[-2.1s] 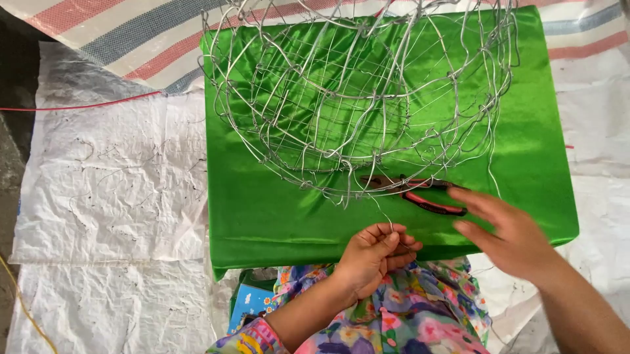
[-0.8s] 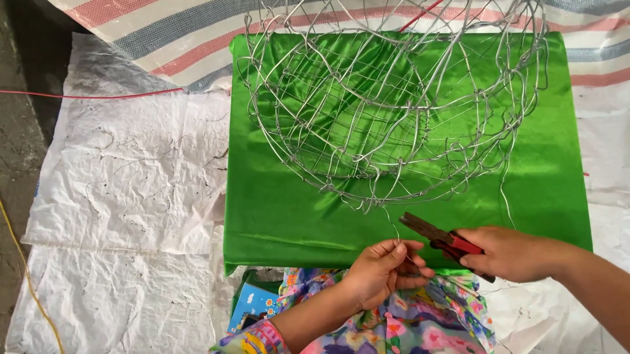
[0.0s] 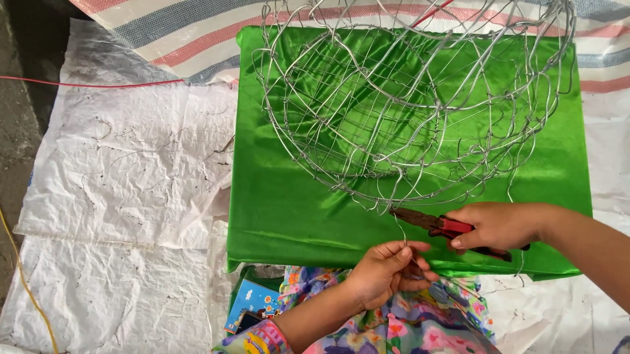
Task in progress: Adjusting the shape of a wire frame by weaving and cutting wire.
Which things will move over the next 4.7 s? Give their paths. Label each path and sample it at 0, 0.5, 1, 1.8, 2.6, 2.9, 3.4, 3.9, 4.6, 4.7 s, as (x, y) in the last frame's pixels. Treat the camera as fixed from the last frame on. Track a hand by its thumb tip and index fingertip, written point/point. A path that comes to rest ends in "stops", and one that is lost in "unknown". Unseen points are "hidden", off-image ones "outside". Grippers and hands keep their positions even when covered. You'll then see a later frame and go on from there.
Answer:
red and black pliers: (441, 226) (441, 226) (438, 225) (435, 225) (431, 225) (432, 225) (451, 237) (452, 239) (439, 254) (438, 256)
thin silver wire strand: (405, 241) (403, 241) (403, 242) (402, 247) (400, 247) (400, 244) (409, 254) (412, 258) (412, 265) (412, 264)
left hand: (408, 248)/(424, 248) (406, 248)/(423, 246) (406, 250)/(421, 245) (408, 258)/(420, 258) (406, 254)/(418, 250) (406, 258)/(415, 245) (415, 262)/(424, 251) (430, 275)/(443, 277) (426, 276)/(437, 278) (426, 276)/(436, 279)
right hand: (457, 245)/(459, 243) (457, 243)/(456, 240) (455, 243)/(454, 236) (447, 238)/(451, 233) (447, 237)/(449, 231) (448, 237)/(451, 233) (473, 254)/(472, 248) (473, 254)/(468, 248) (451, 274)/(451, 273) (449, 276)/(447, 276)

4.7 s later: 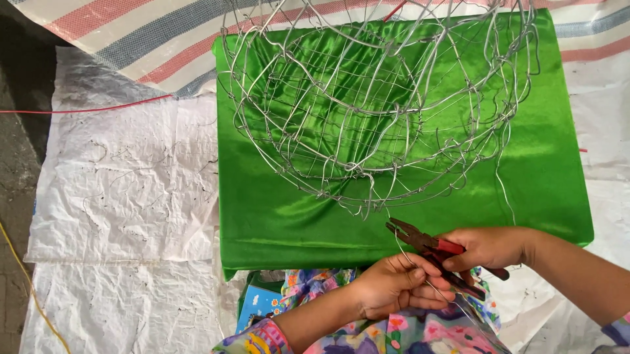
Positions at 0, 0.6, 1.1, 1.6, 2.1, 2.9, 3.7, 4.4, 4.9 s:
red and black pliers: (435, 249) (431, 256) (428, 258) (426, 259) (432, 258) (437, 242) (434, 240) (432, 233) (437, 238)
thin silver wire strand: (408, 260) (407, 260) (405, 260) (403, 262) (403, 263) (404, 260) (397, 255) (394, 253) (400, 261)
left hand: (423, 270)/(434, 273) (420, 272)/(426, 276) (418, 274)/(423, 276) (418, 278)/(424, 281) (421, 276)/(431, 277) (424, 276)/(434, 277) (405, 260)/(417, 271) (406, 262)/(410, 275) (415, 276)/(422, 268)
right hand: (447, 268)/(446, 269) (443, 276)/(440, 277) (433, 279)/(432, 279) (428, 284)/(421, 279) (444, 278)/(439, 280) (454, 255)/(456, 251) (453, 261)/(450, 254) (458, 239)/(451, 235) (461, 249)/(448, 241)

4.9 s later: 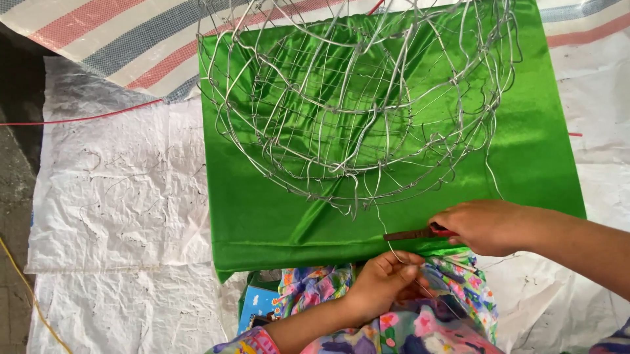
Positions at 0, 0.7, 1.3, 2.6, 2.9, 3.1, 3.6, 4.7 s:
red and black pliers: (433, 232) (437, 251) (435, 256) hidden hidden (482, 217) (435, 217) (479, 278)
woven wire basket frame: (356, 101) (348, 105) (343, 102) (358, 84) (370, 68) (382, 58) (368, 78) (375, 87)
thin silver wire strand: (397, 257) (408, 266) (411, 269) (443, 237) (564, 171) outside (568, 101) (412, 99)
left hand: (412, 271)/(419, 263) (425, 281)/(433, 291) (425, 280)/(431, 294) (430, 232)/(454, 238) (415, 211)/(439, 215) (418, 209)/(440, 214) (393, 209)/(410, 208) (382, 249)/(377, 239)
right hand: (457, 242)/(444, 234) (460, 262)/(440, 250) (450, 264)/(439, 259) unknown

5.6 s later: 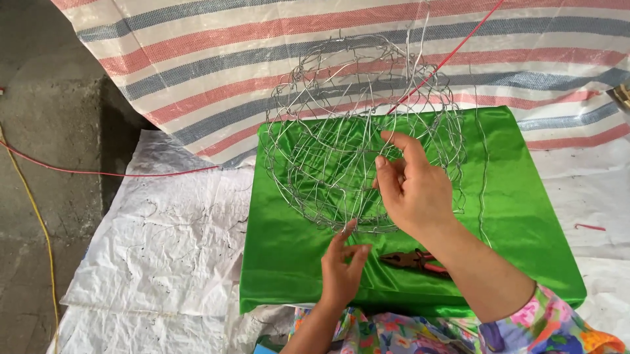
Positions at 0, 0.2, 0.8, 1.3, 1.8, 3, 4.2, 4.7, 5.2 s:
woven wire basket frame: (360, 136) (361, 134) (367, 108) (371, 100) (372, 95) (361, 93) (371, 89) (377, 93) (378, 93)
thin silver wire strand: (389, 143) (406, 117) (452, 92) (492, 61) (475, 113) (352, 157) (381, 184) (382, 191) (382, 195)
left hand: (364, 249)/(349, 222) (372, 238)/(368, 220) (389, 210)/(384, 205) (391, 203)/(385, 201) (390, 200)/(386, 194) (377, 191)/(372, 190) (363, 180)/(363, 181) (371, 187)/(368, 189) (374, 189)/(369, 191)
right hand: (382, 162)/(387, 134) (389, 158)/(400, 117) (469, 109)/(461, 85) (481, 23)/outside (492, 112)/(489, 105) (363, 153)/(355, 151) (381, 216)/(379, 190) (378, 195)/(369, 206) (384, 199)/(380, 203)

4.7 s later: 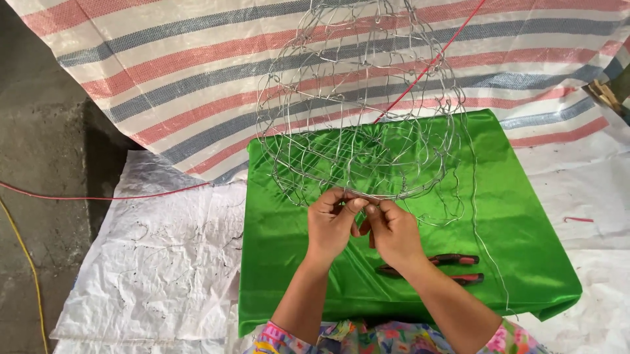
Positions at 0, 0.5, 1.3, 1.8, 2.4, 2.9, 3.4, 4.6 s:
woven wire basket frame: (358, 106) (360, 106) (358, 107) (358, 111) (366, 113) (367, 115) (372, 116) (367, 117)
thin silver wire strand: (372, 203) (372, 207) (353, 258) (385, 218) (379, 242) (391, 262) (386, 244) (383, 243)
left hand: (360, 200)/(358, 202) (363, 202)/(359, 203) (365, 202)/(357, 203) (365, 201)/(357, 208) (375, 207)/(367, 208) (389, 209)/(374, 213) (391, 210)/(387, 211) (375, 196)/(370, 224)
right hand: (368, 207)/(360, 219) (375, 210)/(371, 215) (361, 278)/(359, 278) (392, 219)/(378, 214) (385, 255)/(382, 264) (405, 295)/(420, 297) (388, 268)/(376, 246) (387, 253)/(386, 269)

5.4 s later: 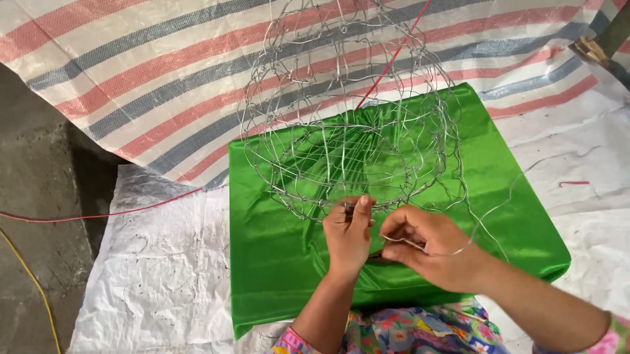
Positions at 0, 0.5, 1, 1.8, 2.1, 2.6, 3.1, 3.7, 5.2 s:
woven wire basket frame: (348, 110) (351, 116) (344, 122) (343, 126) (340, 126) (340, 122) (340, 124) (324, 118) (328, 124)
thin silver wire strand: (433, 254) (429, 173) (384, 172) (365, 126) (370, 121) (370, 121) (365, 121) (349, 109) (345, 126)
left hand: (364, 195)/(374, 205) (383, 218)/(379, 206) (383, 218)/(379, 217) (382, 226)/(377, 221) (379, 231)/(379, 216) (377, 234)/(376, 220) (374, 230)/(375, 216) (343, 225)/(341, 212) (347, 210)/(339, 190)
right hand: (388, 246)/(384, 232) (386, 188)/(384, 189) (381, 148)/(373, 165) (355, 140)/(355, 157) (362, 134)/(368, 151) (366, 126)/(369, 156) (364, 129)/(366, 157) (340, 114)/(343, 143) (338, 144)/(332, 157)

